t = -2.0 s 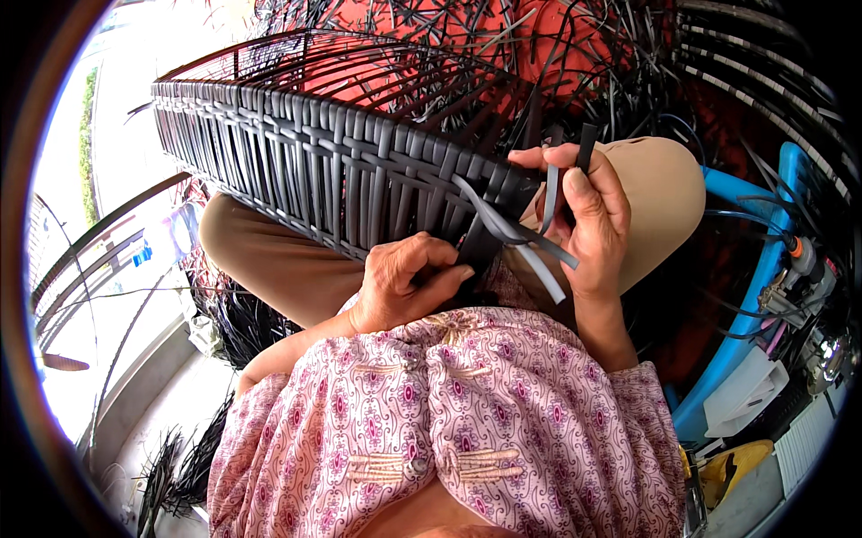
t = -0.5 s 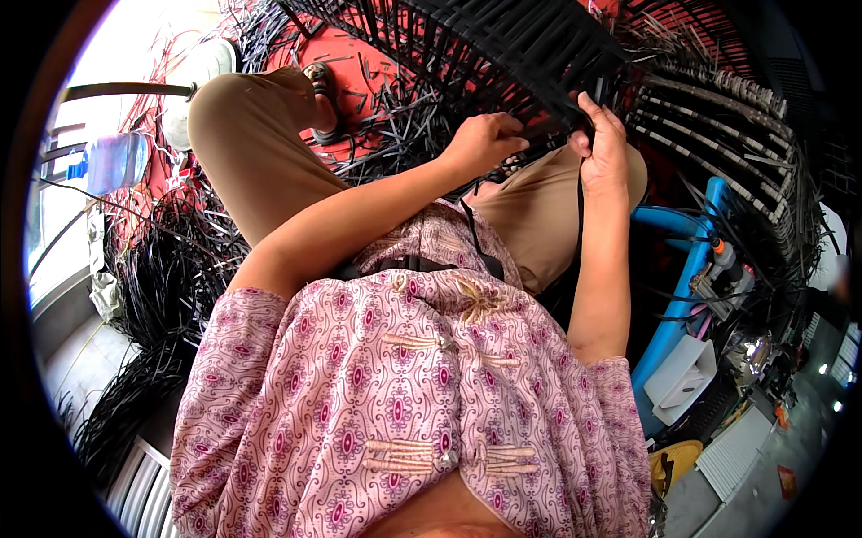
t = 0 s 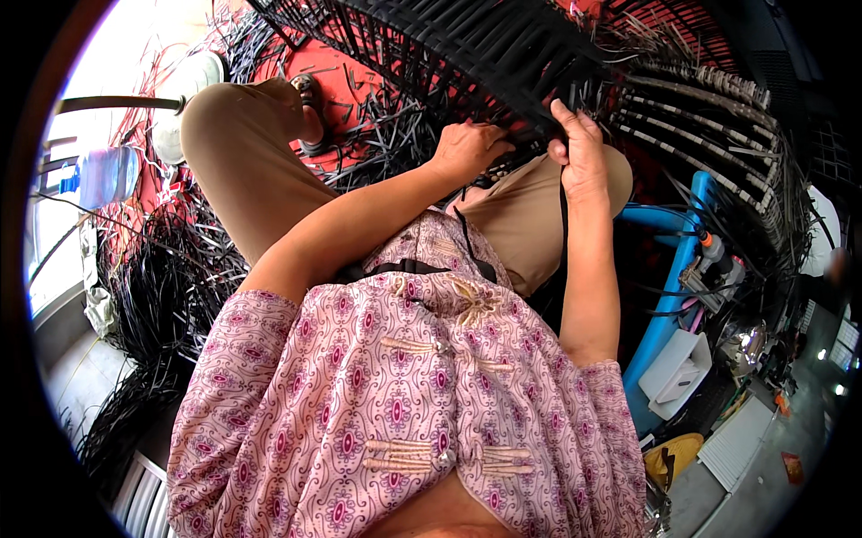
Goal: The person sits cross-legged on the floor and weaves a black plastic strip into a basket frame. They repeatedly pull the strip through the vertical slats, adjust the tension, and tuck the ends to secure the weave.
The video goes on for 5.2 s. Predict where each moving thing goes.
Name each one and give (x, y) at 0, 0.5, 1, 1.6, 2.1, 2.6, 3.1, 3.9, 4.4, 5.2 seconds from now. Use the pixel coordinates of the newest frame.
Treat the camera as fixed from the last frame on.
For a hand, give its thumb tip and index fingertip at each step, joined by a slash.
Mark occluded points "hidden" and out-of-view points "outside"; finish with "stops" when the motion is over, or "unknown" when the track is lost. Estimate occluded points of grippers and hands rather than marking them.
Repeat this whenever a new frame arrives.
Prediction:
black woven basket frame: (451, 54) (444, 49) (414, 33) (428, 35) (423, 41) (422, 36) (438, 43) (444, 56) (395, 56) (444, 61)
long black plastic strip: (563, 204) (563, 206) (556, 196) (557, 202) (555, 197) (560, 198) (578, 178) (575, 171) (508, 221) (538, 177)
left hand: (511, 148)/(503, 139) (503, 142)/(499, 137) (460, 189)/(448, 189) (462, 178)/(458, 179) (459, 177)/(453, 178) (456, 177)/(448, 181) (461, 171)/(461, 170) (501, 195)/(517, 141) (489, 116)/(500, 97) (493, 112)/(498, 94)
right hand: (554, 102)/(557, 106) (555, 100)/(553, 104) (542, 99)/(539, 102) (553, 105)/(546, 107) (557, 103)/(548, 104) (563, 105)/(551, 110) (579, 90)/(574, 99) (571, 87)/(572, 93) (514, 151)/(516, 140) (487, 217)/(481, 182)

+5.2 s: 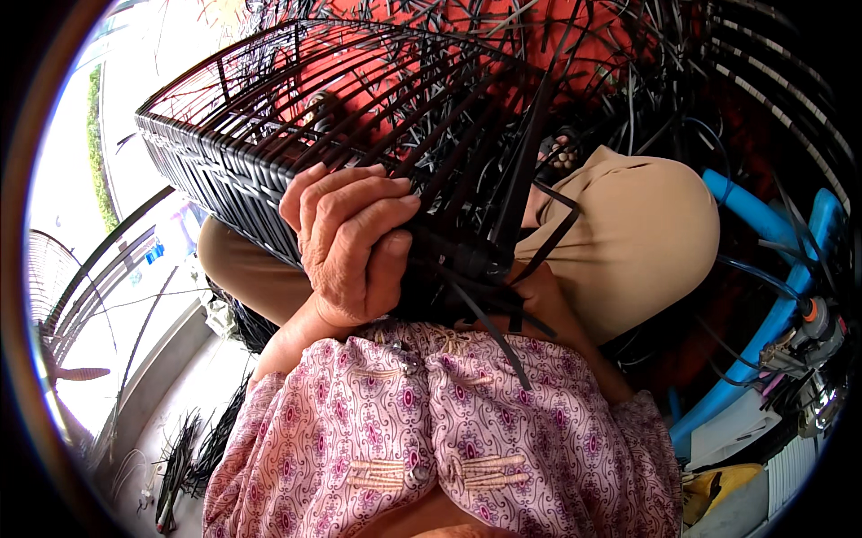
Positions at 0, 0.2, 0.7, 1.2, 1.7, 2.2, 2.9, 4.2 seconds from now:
black woven basket frame: (337, 155) (336, 154) (324, 172) (311, 166) (271, 172) (231, 190) (267, 185) (281, 186)
long black plastic strip: (552, 239) (552, 241) (546, 241) (549, 231) (548, 232) (525, 239) (534, 215) (538, 249)
left hand: (407, 230)/(406, 196) (403, 226)/(405, 194) (399, 222)/(405, 194) (400, 222)/(405, 193) (396, 229)/(395, 202) (394, 227)/(382, 204) (410, 219)/(401, 198) (407, 226)/(407, 197)
right hand: (466, 323)/(458, 276) (467, 317)/(463, 275) (463, 328)/(469, 288) (460, 326)/(462, 283) (462, 323)/(468, 278) (450, 310)/(463, 288) (474, 270)/(483, 245) (477, 267)/(485, 243)

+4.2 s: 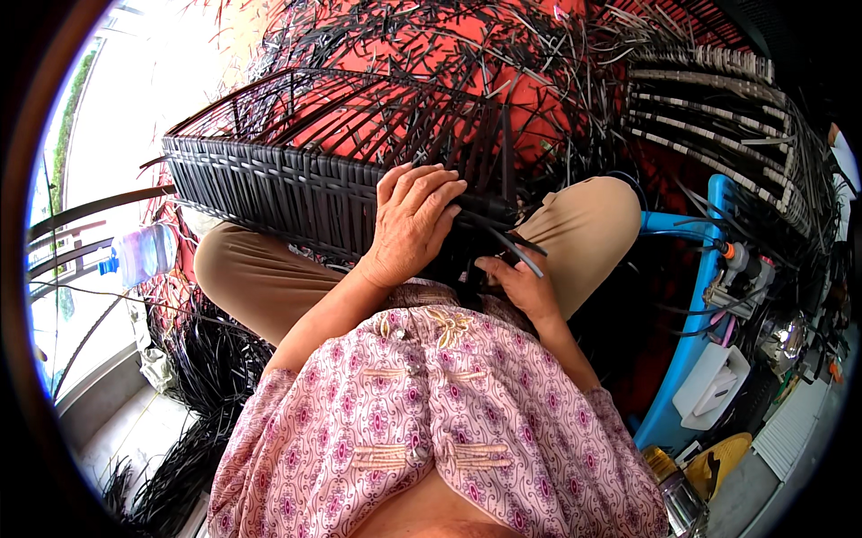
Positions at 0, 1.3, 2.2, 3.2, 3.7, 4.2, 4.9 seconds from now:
black woven basket frame: (337, 175) (350, 153) (305, 92) (279, 113) (278, 112) (276, 135) (275, 92)
long black plastic strip: (525, 245) hidden (488, 244) (410, 221) (438, 210) (490, 167) (451, 194)
left hand: (451, 208)/(462, 182) (537, 189)/(519, 180) outside outside (170, 5)/(197, 3) (164, 58)/(195, 59) (205, 156)/(222, 127)
right hand: (481, 261)/(483, 247) (513, 249)/(520, 238) (496, 156)/(479, 158) (424, 199)/(415, 208) (443, 149)/(435, 137) (483, 120)/(484, 106) (493, 66)/(483, 66)

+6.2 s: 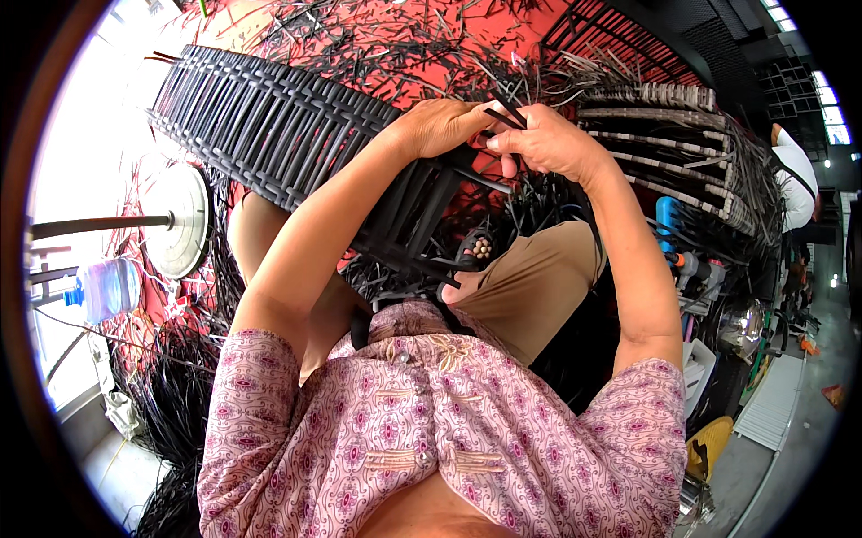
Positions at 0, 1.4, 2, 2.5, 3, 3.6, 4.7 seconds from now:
black woven basket frame: (310, 148) (353, 132) (354, 128) (351, 143) (372, 169) (360, 162) (359, 137)
long black plastic strip: (509, 124) (478, 193) (515, 246) (490, 294) (503, 298) (522, 264) (541, 229)
left hand: (491, 114)/(491, 124) (506, 128)/(489, 118) (507, 121)/(491, 112) (498, 113)/(495, 101) (455, 243)/(450, 228) (457, 232)/(449, 220) (471, 204)/(460, 178)
right hand: (492, 143)/(489, 148) (470, 237)/(483, 229) (486, 246)/(493, 245) (461, 263)/(456, 255) (482, 232)/(472, 213) (523, 155)/(516, 153) (509, 114)/(498, 98)

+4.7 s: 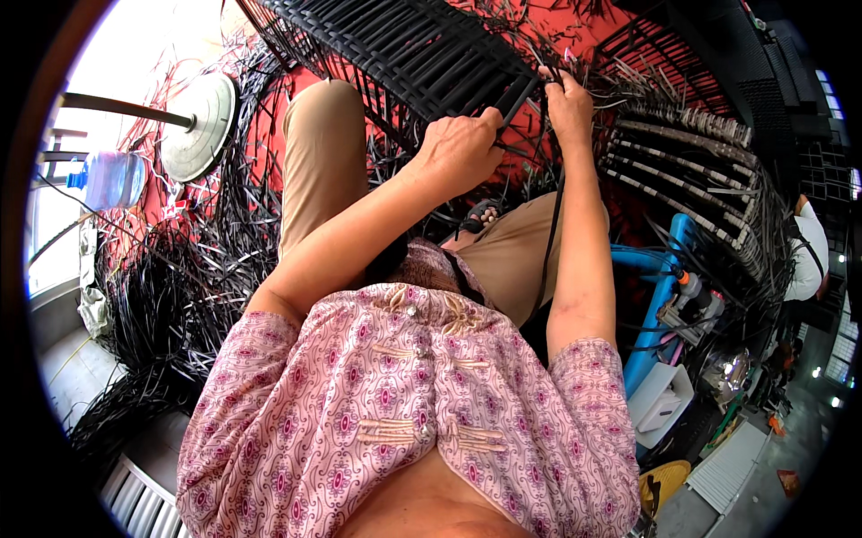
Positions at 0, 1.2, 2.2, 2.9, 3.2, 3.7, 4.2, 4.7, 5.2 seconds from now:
black woven basket frame: (404, 65) (401, 65) (401, 64) (399, 64) (398, 68) (413, 78) (419, 86) stops
long black plastic strip: (558, 202) (511, 223) (492, 227) (507, 225) (526, 224) (514, 159) (512, 137) (482, 146) hidden
left hand: (496, 150)/(492, 124) (490, 149)/(478, 127) (472, 131)/(477, 132) (488, 123)/(484, 117) (480, 119)/(470, 98) (466, 150)/(454, 139) (449, 144)/(439, 129) (445, 145)/(439, 124) (441, 158)/(430, 147)
right hand: (552, 84)/(545, 68) (492, 117)/(493, 130) (481, 129)/(486, 130) (487, 131)/(486, 130) (490, 126)/(486, 132) (495, 132)/(496, 140) (484, 141)/(489, 152) (453, 138)/(476, 149) (446, 149)/(480, 162)

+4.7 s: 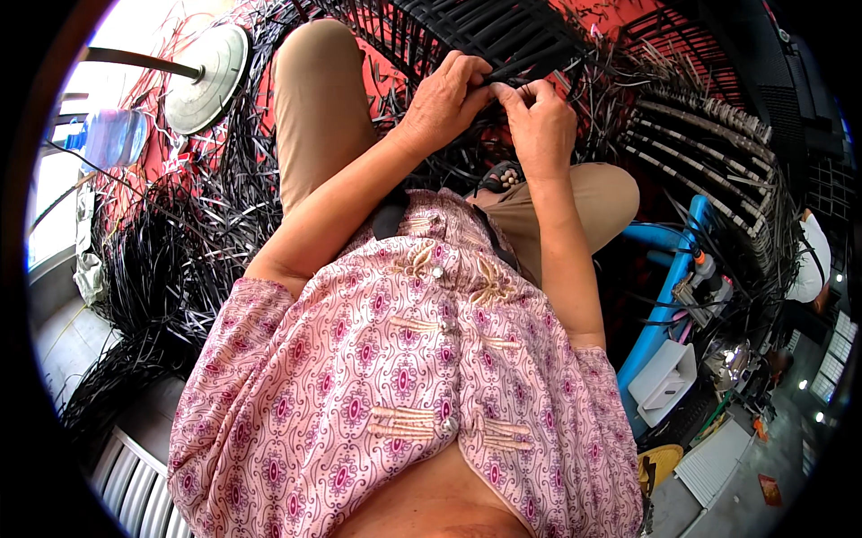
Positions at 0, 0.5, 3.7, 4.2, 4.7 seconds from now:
black woven basket frame: (471, 34) (463, 31) (472, 18) (425, 15) outside
long black plastic strip: (528, 97) hidden hidden hidden (547, 116)
left hand: (490, 92)/(486, 70) (481, 106)/(471, 94) (424, 94)/(433, 95) (379, 86)/(338, 80) (329, 77)/(326, 71)

